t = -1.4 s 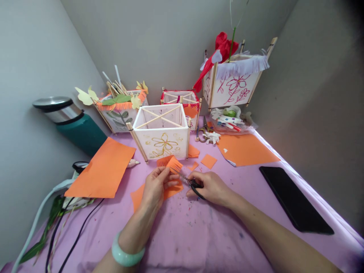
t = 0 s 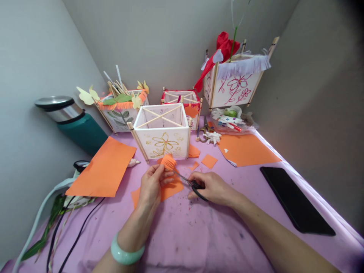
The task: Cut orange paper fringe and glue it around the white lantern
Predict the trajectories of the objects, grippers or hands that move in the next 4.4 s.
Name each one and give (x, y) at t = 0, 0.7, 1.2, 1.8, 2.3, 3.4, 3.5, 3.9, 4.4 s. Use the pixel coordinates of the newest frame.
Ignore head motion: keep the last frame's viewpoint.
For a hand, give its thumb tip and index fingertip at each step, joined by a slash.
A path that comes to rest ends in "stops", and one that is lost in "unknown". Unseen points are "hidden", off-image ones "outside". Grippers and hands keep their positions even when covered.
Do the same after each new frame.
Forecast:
left hand: (166, 165)/(164, 168) (167, 166)/(166, 169) (169, 165)/(166, 169) (168, 167)/(167, 169) (171, 167)/(168, 170) (173, 168)/(171, 169) (173, 168)/(171, 170) (171, 167)/(169, 170) (166, 165)/(163, 167)

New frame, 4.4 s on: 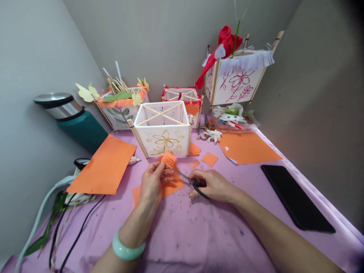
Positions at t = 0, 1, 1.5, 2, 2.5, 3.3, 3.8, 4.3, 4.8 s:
black-handled scissors: (193, 182) (195, 182) (198, 175) (198, 175) (202, 167) (204, 151) (201, 164) (195, 179) (194, 180)
orange paper fringe strip: (168, 159) (168, 161) (166, 168) (166, 170) (178, 169) (174, 171) (169, 155) (170, 158) (172, 159)
left hand: (167, 163)/(163, 165) (165, 161)/(163, 165) (173, 176)/(169, 178) (175, 176)/(171, 180) (185, 174)/(181, 176) (183, 180)/(178, 183) (164, 156)/(162, 158) (169, 158)/(166, 161) (173, 160)/(169, 163)
right hand: (188, 197)/(192, 185) (190, 194)/(189, 182) (190, 184)/(191, 171) (191, 183)/(193, 170) (194, 175)/(196, 166) (198, 152)/(195, 148) (194, 172)/(192, 161) (191, 194)/(191, 183) (190, 192)/(192, 183)

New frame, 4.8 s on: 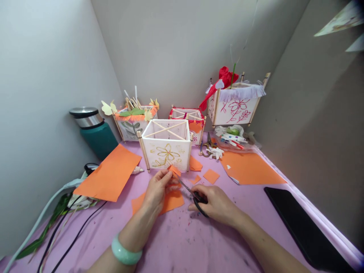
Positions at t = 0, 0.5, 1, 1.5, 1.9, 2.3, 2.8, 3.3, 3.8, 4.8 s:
right hand: (189, 208)/(192, 199) (188, 205)/(191, 198) (187, 203)/(192, 200) (188, 203)/(193, 200) (188, 203)/(193, 199) (188, 203)/(193, 198) (189, 202)/(193, 198) (188, 202)/(194, 199) (189, 201)/(192, 198) (187, 203)/(191, 199)

